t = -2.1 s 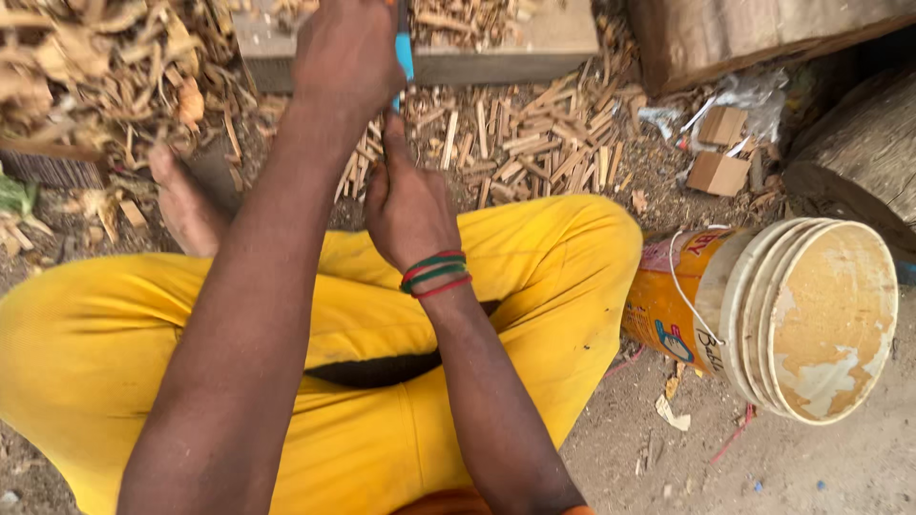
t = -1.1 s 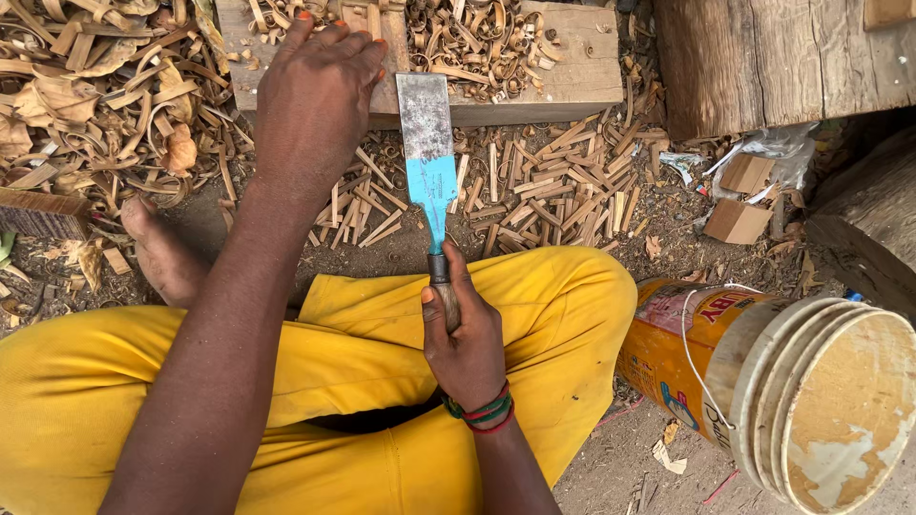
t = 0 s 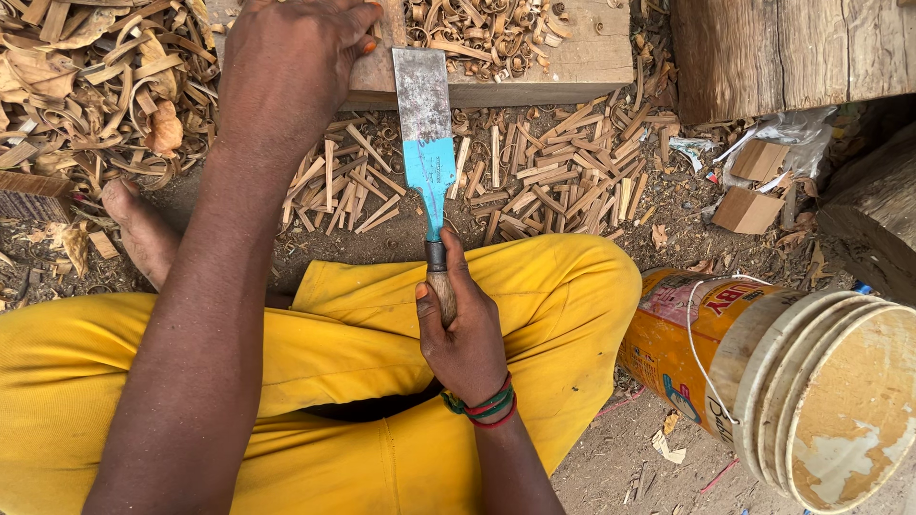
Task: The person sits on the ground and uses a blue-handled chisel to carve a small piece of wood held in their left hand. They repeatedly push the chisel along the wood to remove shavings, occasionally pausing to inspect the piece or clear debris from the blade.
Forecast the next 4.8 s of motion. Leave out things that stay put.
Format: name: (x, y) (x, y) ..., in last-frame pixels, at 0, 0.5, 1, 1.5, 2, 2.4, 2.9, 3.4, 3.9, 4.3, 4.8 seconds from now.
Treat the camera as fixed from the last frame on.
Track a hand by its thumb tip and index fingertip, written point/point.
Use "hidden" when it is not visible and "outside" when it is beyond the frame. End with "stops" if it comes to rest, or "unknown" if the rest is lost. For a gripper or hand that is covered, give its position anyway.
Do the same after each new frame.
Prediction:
wide chisel with blue-painted blade: (431, 180) (429, 180) (430, 180) (431, 180) (430, 180) (433, 179) (431, 180) (430, 177) (411, 177) stops
left hand: (347, 36)/(367, 14) (366, 44)/(373, 25) (328, 22)/(338, 13) (338, 30)/(341, 10) (354, 60)/(346, 40) (344, 40)/(351, 31) (345, 41)/(351, 26) (341, 38)/(355, 21) (335, 71)/(370, 23) (332, 68)/(364, 28) (332, 61)/(355, 30)

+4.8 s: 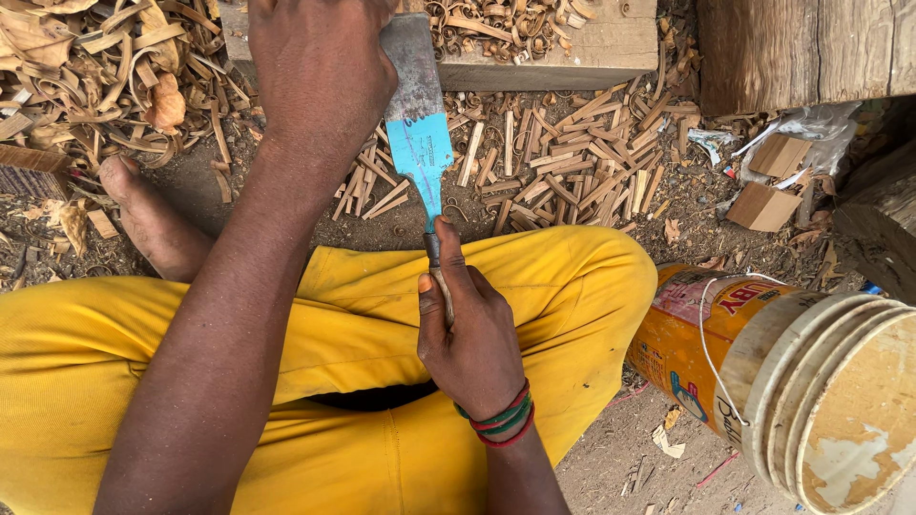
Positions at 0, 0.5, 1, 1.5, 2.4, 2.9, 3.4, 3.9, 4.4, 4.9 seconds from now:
wide chisel with blue-painted blade: (424, 162) (439, 126) (409, 86) (445, 179) (450, 174) stops
small thin wooden strip: hidden outside hidden hidden (396, 2) (397, 9) (379, 12) (378, 9) hidden hidden
left hand: (346, 37)/(372, 3) (421, 136)/(416, 98) (380, 74)/(400, 16) (376, 35)/(402, 7) (387, 28)/(391, 3) (345, 23)/outside outside outside (378, 25)/outside (336, 24)/(379, 4)
right hand: (431, 291)/(445, 217) (417, 280)/(444, 212) (384, 218)/(403, 142) (438, 289)/(459, 237) (443, 288)/(464, 224) (442, 287)/(464, 226) (439, 284)/(462, 227) (442, 279)/(464, 224) (441, 284)/(463, 228) (444, 289)/(465, 230)

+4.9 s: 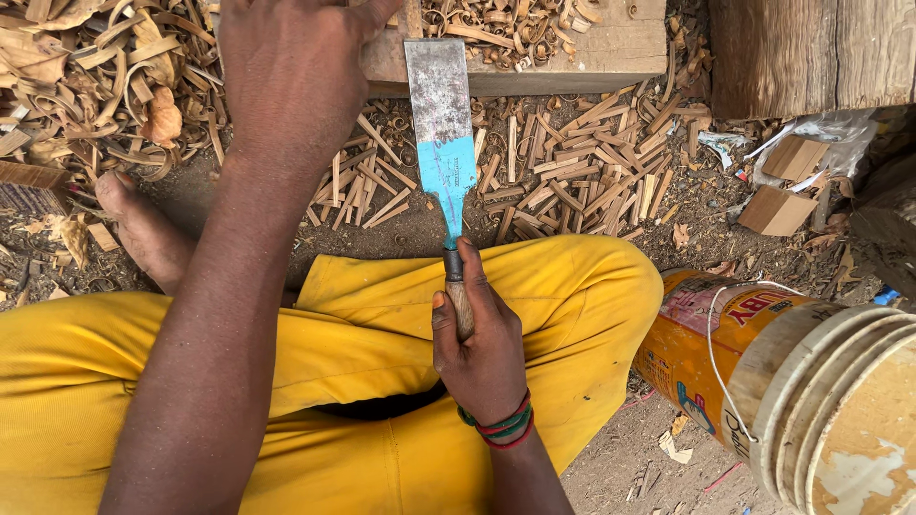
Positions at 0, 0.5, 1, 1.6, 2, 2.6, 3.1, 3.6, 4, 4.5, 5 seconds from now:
wide chisel with blue-painted blade: (449, 182) (428, 172) (425, 170) (424, 89) (477, 151) (431, 177) (435, 149) (427, 129) (422, 116) (457, 177) (448, 178)
left hand: (329, 29)/(375, 8) (329, 30)/(377, 3) (333, 42)/(354, 13) (407, 89)/(409, 36) (326, 51)/(347, 1) (352, 72)/(377, 22) (401, 101)/(402, 69) (392, 73)/(394, 38) (361, 62)/outside (376, 40)/(387, 9) (369, 45)/(389, 17)
right hand: (443, 302)/(464, 242) (432, 296)/(449, 233) (426, 291)/(445, 224) (386, 233)/(397, 184) (451, 271)/(479, 212) (430, 293)/(446, 238) (417, 270)/(434, 204) (402, 260)/(418, 188) (411, 232)/(437, 171) (442, 288)/(465, 235) (434, 290)/(458, 233)

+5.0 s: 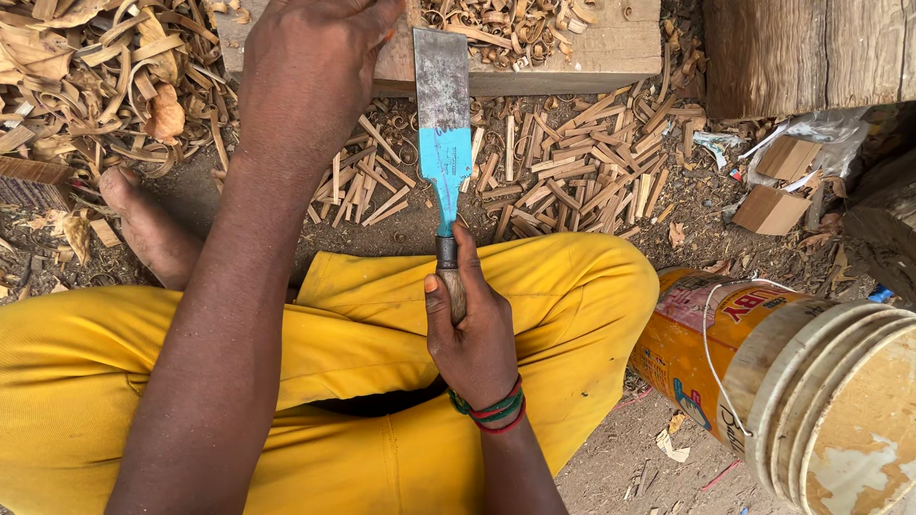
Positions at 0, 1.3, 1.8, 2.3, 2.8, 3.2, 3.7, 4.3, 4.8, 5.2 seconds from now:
wide chisel with blue-painted blade: (447, 170) (422, 168) (432, 157) (419, 99) (451, 181) (430, 176) (423, 166) (427, 123) (417, 107) (458, 168)
left hand: (368, 39)/(388, 10) (347, 43)/(373, 5) (396, 121)/(413, 78) (390, 86)/(402, 20) (338, 56)/outside (358, 54)/outside (355, 56)/(376, 6) (403, 99)/(403, 53) (374, 89)/(394, 37) (344, 53)/outside
right hand: (433, 282)/(457, 225) (423, 289)/(442, 227) (411, 286)/(438, 215) (386, 230)/(411, 158) (442, 297)/(463, 240) (425, 292)/(444, 235) (421, 286)/(438, 222) (400, 256)/(418, 189) (394, 234)/(411, 159) (449, 277)/(471, 219)

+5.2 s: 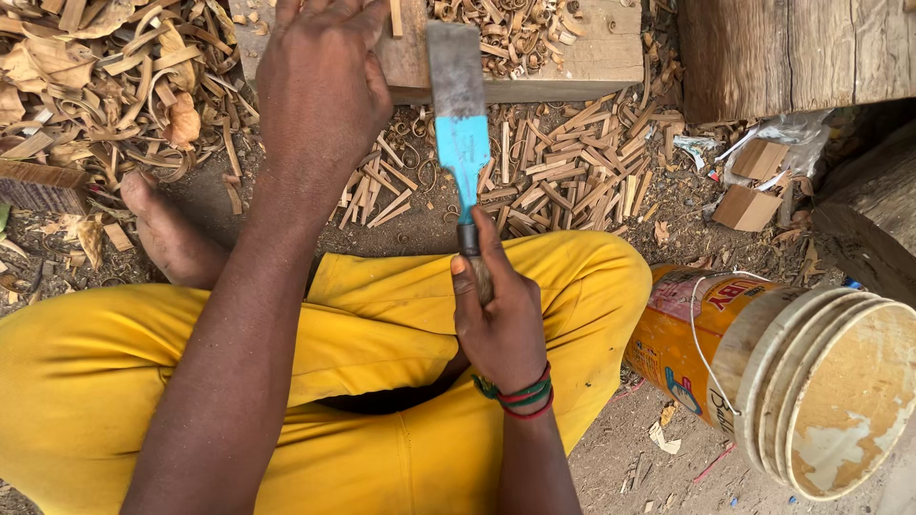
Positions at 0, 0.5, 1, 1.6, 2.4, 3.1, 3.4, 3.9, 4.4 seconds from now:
wide chisel with blue-painted blade: (464, 157) (456, 166) (454, 165) (437, 163) (434, 162) (441, 156) (443, 155) (434, 158) (424, 145)
left hand: (357, 52)/outside (392, 40)/(394, 25) (396, 44)/(404, 29) (369, 42)/(401, 18) (358, 51)/(397, 14) (360, 54)/(391, 12) (356, 53)/(386, 15) (392, 70)/(414, 42) (429, 112)/(432, 77)
right hand: (456, 260)/(476, 206) (454, 276)/(472, 218) (450, 272)/(471, 212) (442, 276)/(458, 217) (439, 274)/(454, 220) (455, 254)/(465, 218) (462, 254)/(470, 221) (442, 259)/(451, 211) (423, 243)/(439, 195)

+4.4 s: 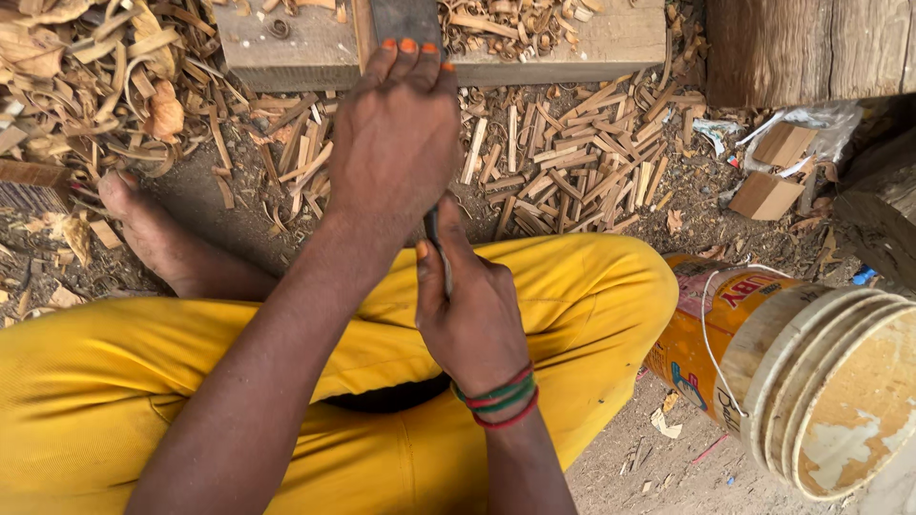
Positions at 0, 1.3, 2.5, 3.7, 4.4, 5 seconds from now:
wide chisel with blue-painted blade: (426, 143) (457, 172) (498, 114) (442, 141) (476, 136) (443, 168)
left hand: (431, 104)/(435, 64) (343, 34)/outside (336, 48)/outside (407, 103)/(421, 54) (335, 44)/outside (355, 34)/(392, 5)
right hand: (427, 253)/(443, 199) (457, 289)/(472, 230) (472, 243)/(497, 181) (432, 269)/(450, 201) (462, 251)/(484, 194) (453, 281)/(462, 229)

